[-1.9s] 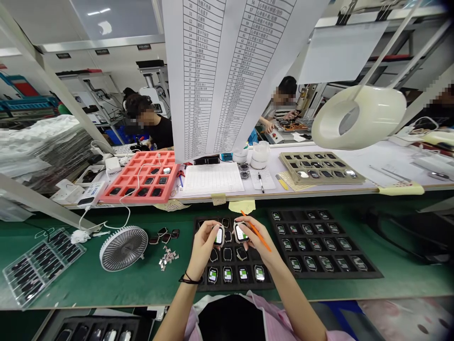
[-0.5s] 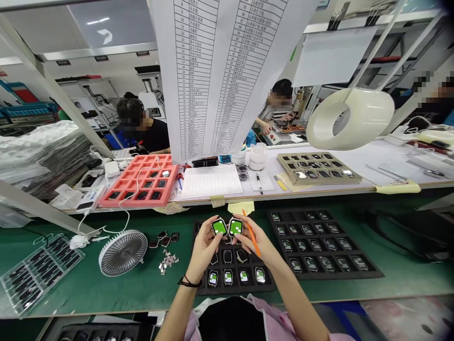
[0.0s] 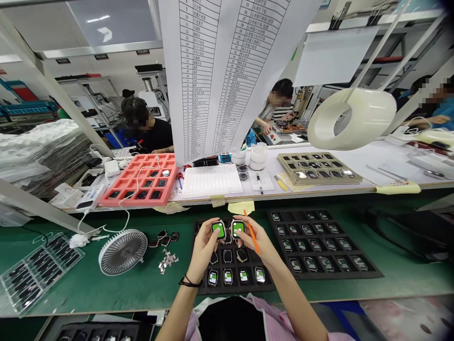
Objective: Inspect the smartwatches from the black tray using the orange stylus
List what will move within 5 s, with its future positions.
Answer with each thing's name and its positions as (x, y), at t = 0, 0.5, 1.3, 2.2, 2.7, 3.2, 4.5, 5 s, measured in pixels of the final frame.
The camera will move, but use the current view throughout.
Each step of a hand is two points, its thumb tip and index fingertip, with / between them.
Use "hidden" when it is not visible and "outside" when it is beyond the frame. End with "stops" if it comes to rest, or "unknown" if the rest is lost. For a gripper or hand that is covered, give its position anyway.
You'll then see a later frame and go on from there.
orange stylus: (252, 233) (249, 232) (256, 233) (253, 245) (256, 240) (263, 229) (275, 254) (275, 257)
smartwatch: (219, 230) (218, 228) (219, 231) (228, 246) (231, 239) (228, 236) (228, 240) (228, 241)
smartwatch: (238, 229) (234, 228) (240, 233) (235, 244) (243, 238) (237, 235) (233, 237) (234, 239)
left hand: (220, 228)/(219, 220) (216, 225)/(218, 218) (229, 240)/(221, 222) (240, 252)/(238, 234) (236, 243)/(240, 227) (238, 240)/(235, 219) (240, 245)/(235, 225) (239, 246)/(235, 225)
right hand: (235, 230)/(233, 219) (234, 232)/(232, 215) (240, 224)/(233, 222) (234, 248)/(227, 236) (238, 255)/(231, 232) (258, 216)/(240, 216) (269, 236)/(249, 248) (268, 239)/(247, 253)

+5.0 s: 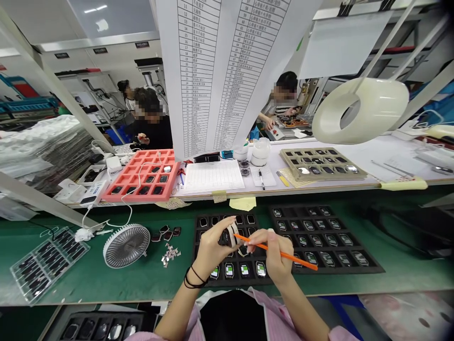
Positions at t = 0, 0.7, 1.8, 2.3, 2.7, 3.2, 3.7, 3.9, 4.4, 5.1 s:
orange stylus: (277, 251) (279, 255) hidden hidden hidden (333, 290) (310, 295) (254, 278) (237, 267) (230, 270)
smartwatch: (230, 236) (232, 237) hidden (229, 240) (228, 237) (250, 247) (224, 251) (200, 270) stops
smartwatch: (236, 233) (237, 234) hidden (236, 238) (234, 235) (257, 247) stops
smartwatch: (229, 270) (229, 270) (229, 270) (229, 270) (229, 270) (229, 270) (229, 270) (229, 270) (229, 270) (227, 281)

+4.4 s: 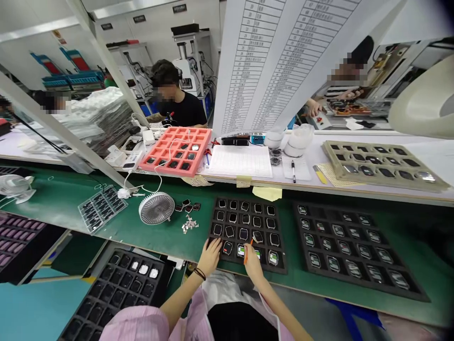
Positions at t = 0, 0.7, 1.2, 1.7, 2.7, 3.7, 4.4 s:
orange stylus: (250, 247) (242, 248) (258, 240) (282, 224) (288, 206) (294, 210) (290, 210)
smartwatch: (227, 248) (224, 251) (231, 246) (245, 213) (252, 197) stops
smartwatch: (241, 251) (241, 252) (247, 238) (266, 218) (267, 200) (274, 200) (268, 198)
left hand: (218, 252)/(224, 244) (233, 247)/(229, 243) (234, 236)/(234, 237) (245, 216)/(243, 204) (253, 198)/(250, 191) (245, 196)/(248, 190) (252, 203)/(248, 191)
right hand: (246, 248)/(242, 248) (242, 246)/(238, 246) (253, 233)/(248, 231) (274, 216)/(268, 210) (273, 199)/(268, 191) (272, 207)/(274, 191) (271, 203)/(270, 192)

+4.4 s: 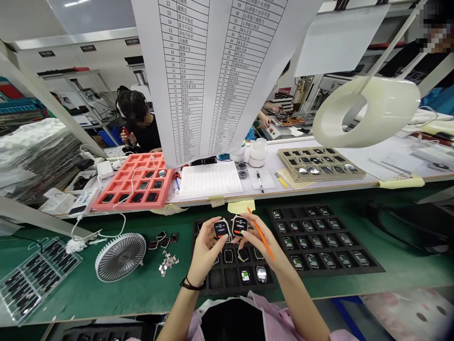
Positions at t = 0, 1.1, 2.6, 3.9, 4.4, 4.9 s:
smartwatch: (221, 229) (223, 235) (225, 234) (226, 235) (222, 239) (227, 231)
left hand: (226, 234)/(220, 219) (225, 231)/(223, 226) (225, 232)/(225, 224) (231, 237)/(226, 226) (224, 229)/(223, 231) (228, 236)/(224, 220)
right hand: (243, 231)/(240, 217) (242, 229)/(241, 222) (244, 227)/(242, 222) (244, 224)/(244, 222) (245, 227)/(242, 222) (249, 221)/(243, 221)

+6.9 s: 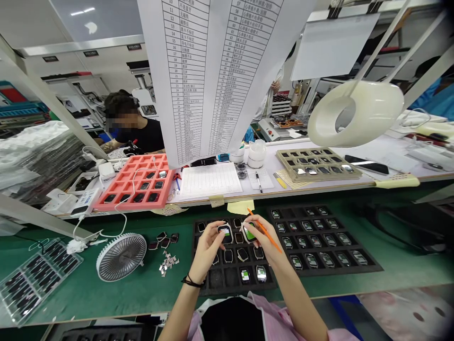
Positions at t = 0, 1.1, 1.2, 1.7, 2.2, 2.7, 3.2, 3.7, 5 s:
orange stylus: (265, 231) (258, 244) (259, 244) (257, 240) (272, 235) (273, 244) stops
smartwatch: (225, 234) (233, 246) (234, 247) (234, 243) (227, 235) stops
smartwatch: (248, 233) (239, 241) (240, 242) (241, 240) (233, 232) stops
left hand: (225, 232)/(224, 224) (241, 251)/(239, 232) (243, 252)/(239, 231) (239, 244)/(242, 230) (234, 240)/(230, 222) (232, 241)/(229, 222) (232, 240)/(229, 222) (233, 240)/(232, 223) (234, 241)/(233, 224)
right hand: (244, 223)/(245, 225) (240, 244)/(231, 231) (241, 246)/(231, 233) (238, 246)/(232, 228) (266, 221)/(246, 229) (263, 229)/(245, 243) (262, 230)/(245, 243) (262, 232)/(243, 246) (255, 231)/(250, 240)

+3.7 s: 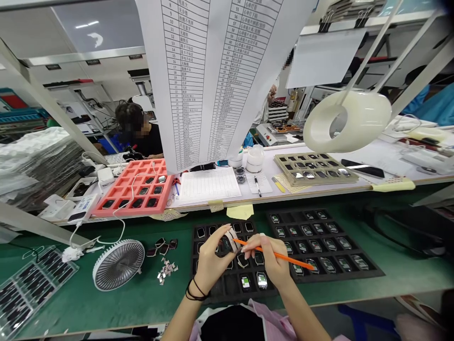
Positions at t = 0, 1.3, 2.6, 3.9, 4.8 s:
orange stylus: (275, 254) (273, 251) (256, 248) (268, 277) (272, 255)
smartwatch: (228, 242) (228, 241) (220, 243) (218, 286) (218, 286)
smartwatch: (234, 239) (235, 237) (236, 243) hidden (233, 284)
smartwatch: (245, 281) (245, 281) (245, 281) (246, 280) (243, 262)
smartwatch: (262, 279) (262, 279) (262, 279) (263, 278) (260, 250)
left hand: (233, 246)/(231, 228) (234, 246)/(232, 230) (223, 250)/(218, 234) (247, 282)/(248, 277) (241, 255)/(244, 255)
right hand: (261, 237)/(243, 251) (254, 236)/(250, 246) (237, 239)/(249, 249) (264, 272)/(260, 270) (263, 250)/(260, 245)

